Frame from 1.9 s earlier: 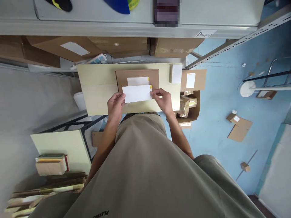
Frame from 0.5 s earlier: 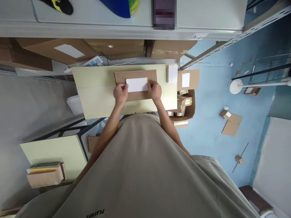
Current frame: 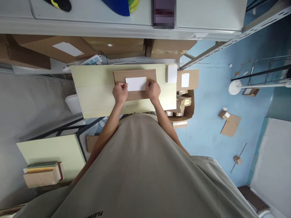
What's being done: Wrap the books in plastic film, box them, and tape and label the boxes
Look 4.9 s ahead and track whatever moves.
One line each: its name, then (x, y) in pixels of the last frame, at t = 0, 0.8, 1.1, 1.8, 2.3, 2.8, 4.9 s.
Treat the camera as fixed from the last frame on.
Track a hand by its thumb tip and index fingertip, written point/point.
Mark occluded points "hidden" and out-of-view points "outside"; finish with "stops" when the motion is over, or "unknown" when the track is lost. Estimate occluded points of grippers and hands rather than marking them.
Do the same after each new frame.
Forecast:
white shipping label: (136, 84) (136, 84) (137, 83) (136, 82) (139, 82) (138, 83) (191, 97)
flat taped cardboard box: (135, 85) (135, 85) (135, 85) (135, 85) (135, 85) (135, 85) (188, 109)
left hand: (126, 84)/(127, 86) (127, 84)/(127, 86) (127, 84)/(127, 86) (127, 84)/(127, 86) (127, 88)/(124, 85) (127, 91)/(126, 87) (177, 116)/(173, 110)
right hand: (148, 82)/(148, 85) (143, 89)/(142, 82) (137, 94)/(134, 88) (134, 87)/(132, 82) (130, 88)/(127, 80) (136, 91)/(131, 83) (205, 117)/(203, 109)

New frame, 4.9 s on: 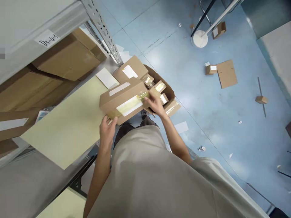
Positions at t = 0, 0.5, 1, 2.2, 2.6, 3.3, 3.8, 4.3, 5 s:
white shipping label: (119, 89) (163, 82) hidden (155, 66) hidden hidden hidden hidden hidden
flat taped cardboard box: (125, 102) (165, 92) (165, 82) (151, 69) stops
small labeled cardboard box: hidden hidden (154, 93) (153, 92) (148, 98) (147, 100) (150, 101) stops
left hand: (116, 118)/(113, 114) (156, 100)/(155, 96) (156, 84)/(155, 77) (149, 89)/(148, 87) (151, 102)/(149, 99) (150, 106)/(147, 101) (154, 113)/(153, 110) (146, 118)/(148, 117) (75, 179)/(78, 171)
right hand: (144, 98)/(145, 90) (180, 92)/(178, 91) (171, 89)/(175, 88) (158, 83)/(161, 85) (151, 95)/(156, 98) unknown

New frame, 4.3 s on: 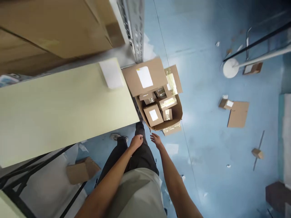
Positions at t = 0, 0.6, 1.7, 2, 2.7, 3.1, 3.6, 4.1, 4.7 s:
left hand: (140, 138)/(144, 137) outside outside outside outside outside outside outside outside
right hand: (151, 135)/(151, 134) (43, 190)/(61, 169) outside outside outside outside outside unknown

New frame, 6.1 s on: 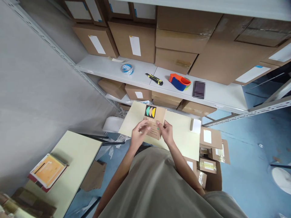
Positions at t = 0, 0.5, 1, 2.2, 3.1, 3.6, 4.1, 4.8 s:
brown book with colorful logo: (154, 121) (152, 125) (154, 118) (148, 125) (156, 133) (139, 125) (131, 128) (140, 130)
left hand: (150, 127)/(147, 120) (146, 127)/(146, 126) (155, 132)/(152, 125) (150, 136)/(146, 125) (155, 148)/(158, 147) (131, 126)/(130, 123) (135, 131)/(135, 128) (131, 135)/(126, 135)
right hand: (158, 122)/(157, 124) (158, 123)/(157, 122) (150, 127)/(151, 124) (154, 127)/(152, 125) unknown

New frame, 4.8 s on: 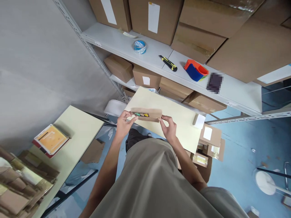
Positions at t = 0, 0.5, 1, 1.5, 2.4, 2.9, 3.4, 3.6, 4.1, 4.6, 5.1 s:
brown book with colorful logo: (146, 114) (151, 114) (147, 122) (142, 95) stops
translucent plastic film sheet: hidden hidden hidden hidden (137, 115) (138, 112) (132, 107) (133, 101) (162, 103) (165, 121) (161, 123)
left hand: (138, 118)/(132, 117) (141, 112)/(140, 114) (142, 117)/(141, 117) (135, 102)/(133, 100) (125, 114)/(124, 113) (128, 105)/(128, 106) (119, 100)/(120, 101) (116, 97)/(117, 99) (135, 96)/(135, 99) (154, 116)/(152, 110) (152, 123)/(148, 114)
right hand: (160, 120)/(160, 118) (161, 116)/(159, 117) (153, 121)/(154, 120) (144, 96)/(145, 95) (153, 112)/(156, 112) (150, 115)/(149, 116) (141, 102)/(144, 105) (139, 93)/(145, 96) (186, 104)/(189, 106) (197, 128)/(196, 130) (191, 131)/(190, 131)

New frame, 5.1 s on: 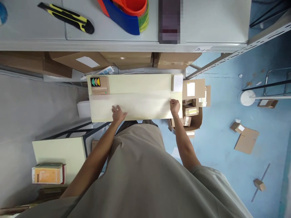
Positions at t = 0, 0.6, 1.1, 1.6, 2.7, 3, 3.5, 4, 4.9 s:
brown book with colorful logo: (100, 85) (100, 85) (100, 85) (102, 85) (154, 101) stops
translucent plastic film sheet: (139, 106) (131, 106) (131, 106) (131, 106) (131, 106) (131, 106) (133, 107) (129, 106) (124, 106)
left hand: (127, 113)/(118, 105) (119, 115)/(119, 109) (98, 103)/(101, 100) (97, 90)/(95, 89) (153, 105)/(150, 105) (152, 104)/(149, 104) (151, 105)/(149, 105) (150, 105)/(148, 105) (156, 102)/(149, 99)
right hand: (171, 101)/(170, 101) (118, 110)/(117, 109) (111, 107)/(107, 99) (112, 108)/(109, 99) (161, 102)/(159, 102) (161, 104)/(160, 103) (170, 102)/(170, 102) (163, 103)/(162, 103) (160, 102)/(162, 103)

